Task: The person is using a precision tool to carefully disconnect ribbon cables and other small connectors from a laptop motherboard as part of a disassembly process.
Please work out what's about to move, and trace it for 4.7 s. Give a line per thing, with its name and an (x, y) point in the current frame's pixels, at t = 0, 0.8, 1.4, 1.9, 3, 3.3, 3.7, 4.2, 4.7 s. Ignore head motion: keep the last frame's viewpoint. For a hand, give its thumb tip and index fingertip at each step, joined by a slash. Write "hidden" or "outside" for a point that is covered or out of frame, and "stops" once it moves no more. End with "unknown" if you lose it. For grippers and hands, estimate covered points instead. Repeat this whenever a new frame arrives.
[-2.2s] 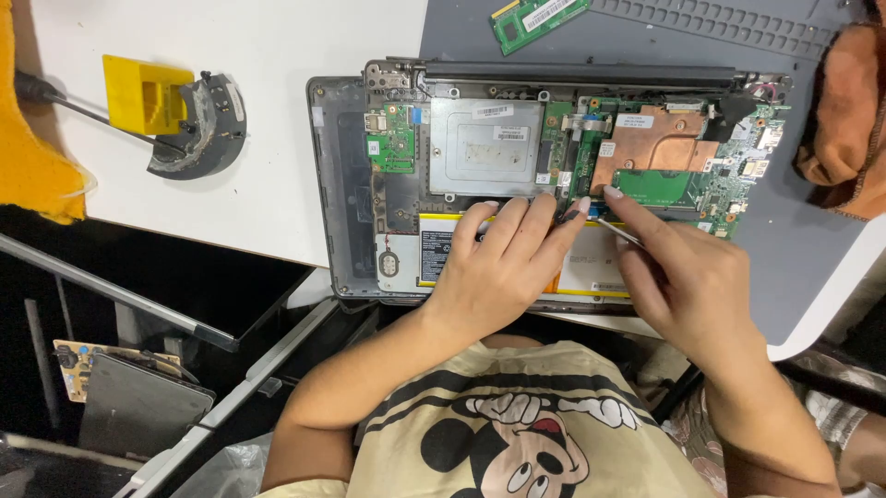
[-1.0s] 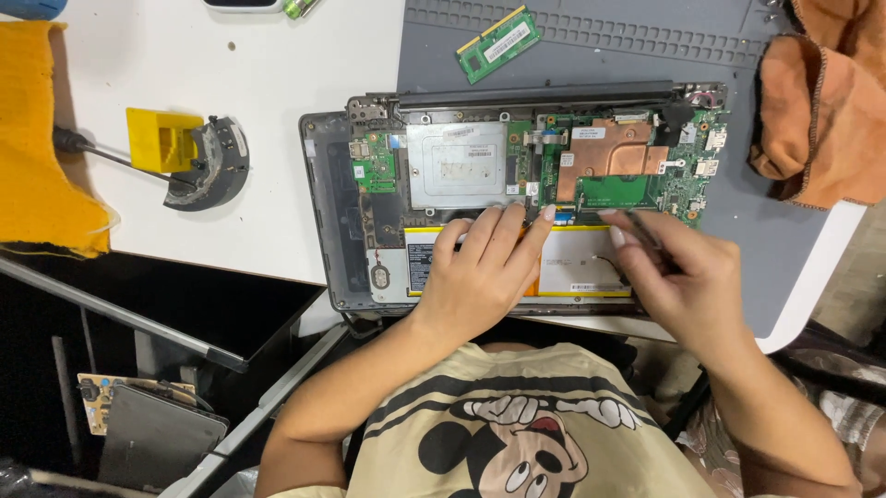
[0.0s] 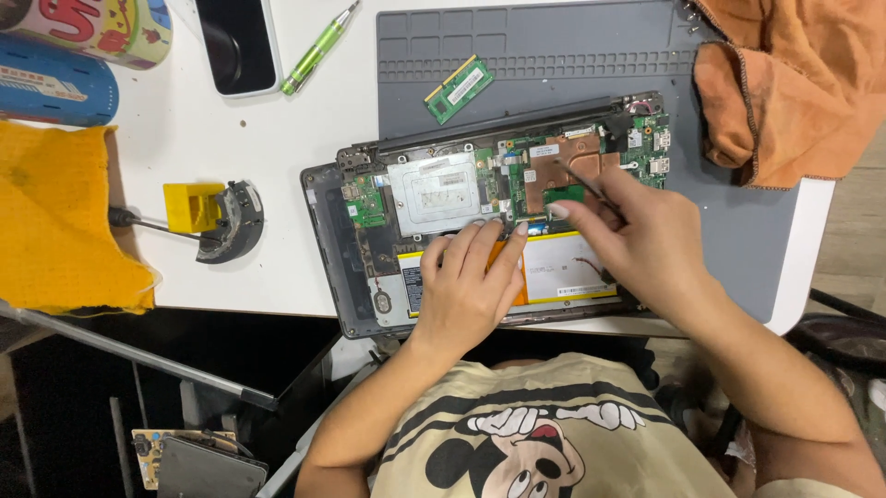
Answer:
metal tweezers: (592, 191) (715, 232) (702, 197) (697, 183) (698, 221) stops
black ribbon cable: (617, 125) (617, 125) (617, 125) (617, 125) (610, 137) (609, 70) (609, 77) (622, 84) (604, 96)
left hand: (511, 256)/(524, 230) (555, 246)/(541, 223) (549, 257)/(542, 225) (514, 276)/(521, 257) (469, 286)/(472, 281) (469, 291)/(470, 284) (471, 292)/(473, 284) (469, 296)/(474, 289) (486, 141)/(491, 142)
right hand: (560, 208)/(594, 212) (693, 229)/(708, 261) (716, 216)/(726, 178) (708, 205)/(722, 181) (608, 125)/(599, 125) (621, 74)/(618, 68) (624, 90)/(625, 77) (643, 84)/(643, 71) (621, 84)/(622, 84)

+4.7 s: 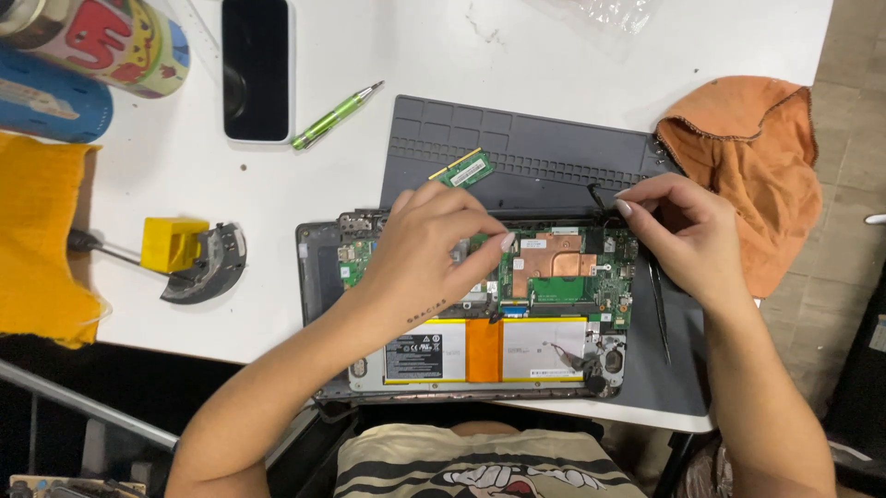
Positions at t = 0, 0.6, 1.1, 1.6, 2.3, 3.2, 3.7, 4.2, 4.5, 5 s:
black ribbon cable: (605, 208) (594, 210) (586, 218) (580, 235) (575, 239) (573, 245) (576, 245) (578, 242) (579, 241) (605, 243)
left hand: (504, 240)/(506, 239) (583, 195)/(565, 215) (582, 199)/(583, 184) (573, 200)/(558, 212) (549, 198)/(528, 212) (558, 193)/(524, 219) (563, 185)/(529, 212) (567, 182)/(533, 209) (568, 185)/(532, 207) (553, 224)/(541, 219)
right hand: (624, 204)/(625, 204) (610, 206)/(610, 202) (609, 224)/(593, 211) (617, 240)/(596, 230) (615, 255)/(592, 234) (612, 261)/(592, 236) (615, 257)/(595, 236) (609, 247)/(601, 235) (605, 244)/(597, 226) (684, 321)/(697, 313)

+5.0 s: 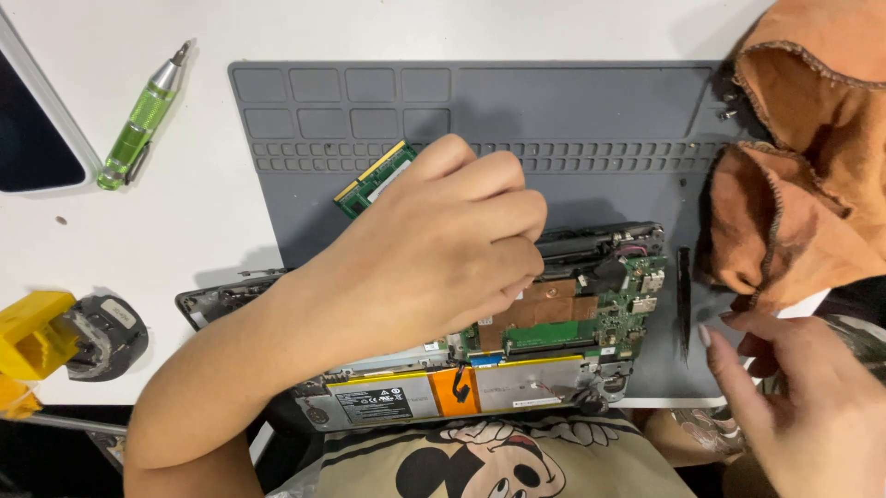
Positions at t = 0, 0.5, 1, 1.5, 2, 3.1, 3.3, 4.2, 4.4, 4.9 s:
metal tweezers: (684, 304) (684, 364) outside outside outside outside outside outside outside (707, 480)
left hand: (523, 268)/(501, 276) (483, 317)/(488, 307) (450, 440)/(449, 439) (432, 418)/(427, 422) (488, 435)/(456, 401) (502, 430)/(460, 395) (504, 430)/(478, 382) stops
right hand: (714, 335)/(734, 323) (683, 345)/(710, 326) (767, 419)/(751, 374) (621, 371)/(621, 318) (616, 313)/(610, 292) (611, 316)/(605, 300) (611, 316)/(598, 305) (606, 315)/(591, 310) (604, 318)/(584, 311) (599, 314)/(583, 304)

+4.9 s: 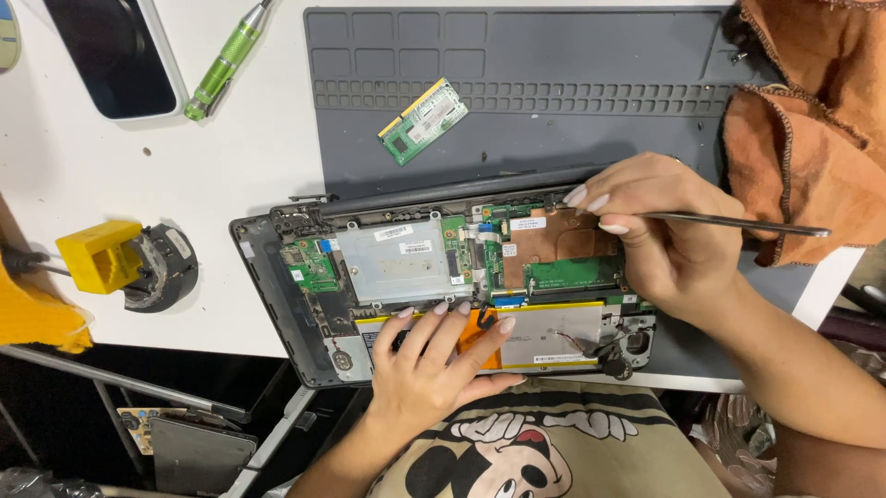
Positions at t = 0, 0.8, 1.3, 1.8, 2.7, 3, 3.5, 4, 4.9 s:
metal tweezers: (703, 219) (709, 221) (703, 236) (761, 216) (755, 223) (744, 221) (735, 216) (743, 238) (741, 229)
right hand: (616, 211)/(602, 211) (624, 210)/(608, 209) (623, 222)/(605, 222) (680, 207)/(663, 199) (665, 205)/(647, 200) (657, 201)/(639, 201) (650, 201)/(633, 199) (663, 213)/(645, 210) (655, 209)/(642, 207)

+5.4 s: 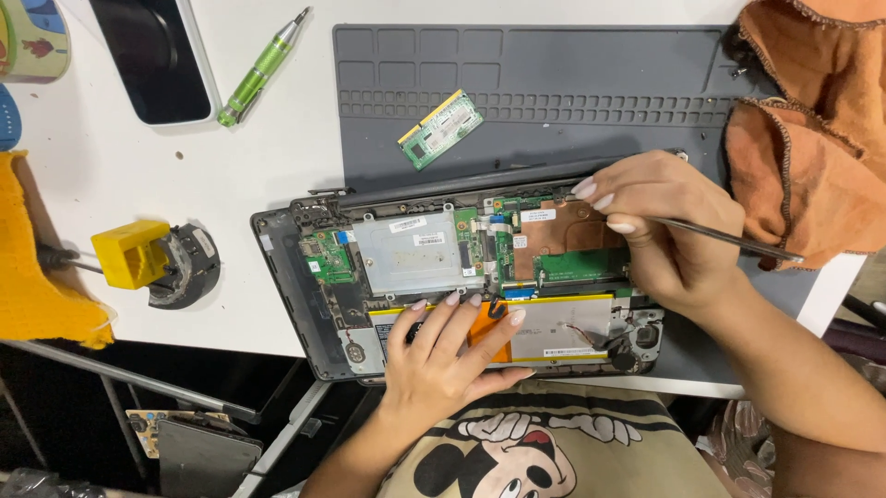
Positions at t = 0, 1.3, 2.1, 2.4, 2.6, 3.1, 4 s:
metal tweezers: (699, 230) (806, 213) (715, 165) (717, 147) (716, 147) (738, 140) (708, 168)
black ribbon cable: (625, 202) (625, 202) (652, 195) (654, 194) (650, 188) (675, 199) (663, 184)
left hand: (535, 372)/(517, 315) (539, 373)/(521, 311) (540, 380)/(526, 321) (542, 399)/(521, 369) (572, 300)/(576, 286) (631, 206)/(614, 211) (645, 160)/(632, 167)
right hand: (624, 213)/(606, 213) (754, 212)/(724, 213) (670, 180)/(669, 187) (665, 171)/(662, 177) (661, 169)/(658, 165) (685, 163)/(680, 157) (654, 190)/(657, 185)

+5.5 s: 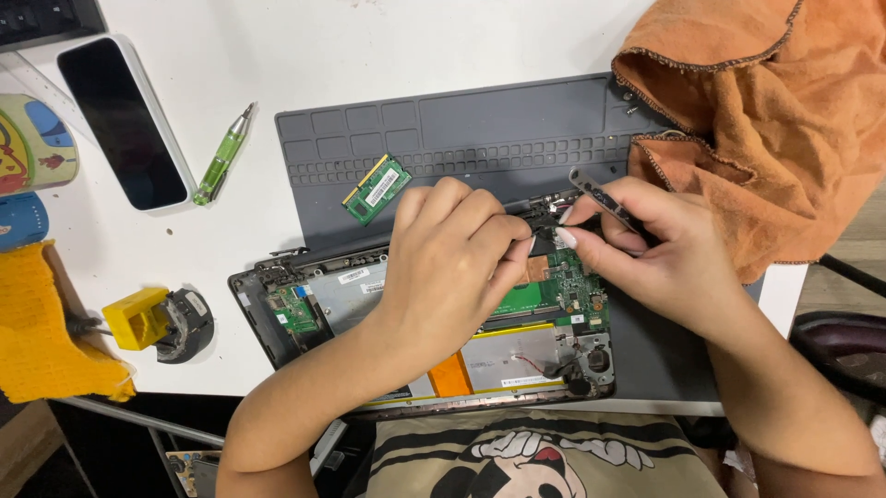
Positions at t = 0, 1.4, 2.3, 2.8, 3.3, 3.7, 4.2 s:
metal tweezers: (613, 208) (561, 248) (553, 251) (558, 249) (560, 251) (580, 245) (662, 259)
left hand: (528, 230)/(518, 239) (523, 250)/(513, 242) (513, 256)/(500, 264) (515, 259)/(497, 264) (524, 264)/(497, 273) (518, 264)/(512, 247) (509, 266)/(514, 248)
right hand: (566, 235)/(575, 223) (551, 245)/(558, 238) (563, 237)/(537, 237) (548, 253)/(535, 234) (560, 249)/(533, 231) (572, 247)/(547, 224) (595, 249)/(574, 247)

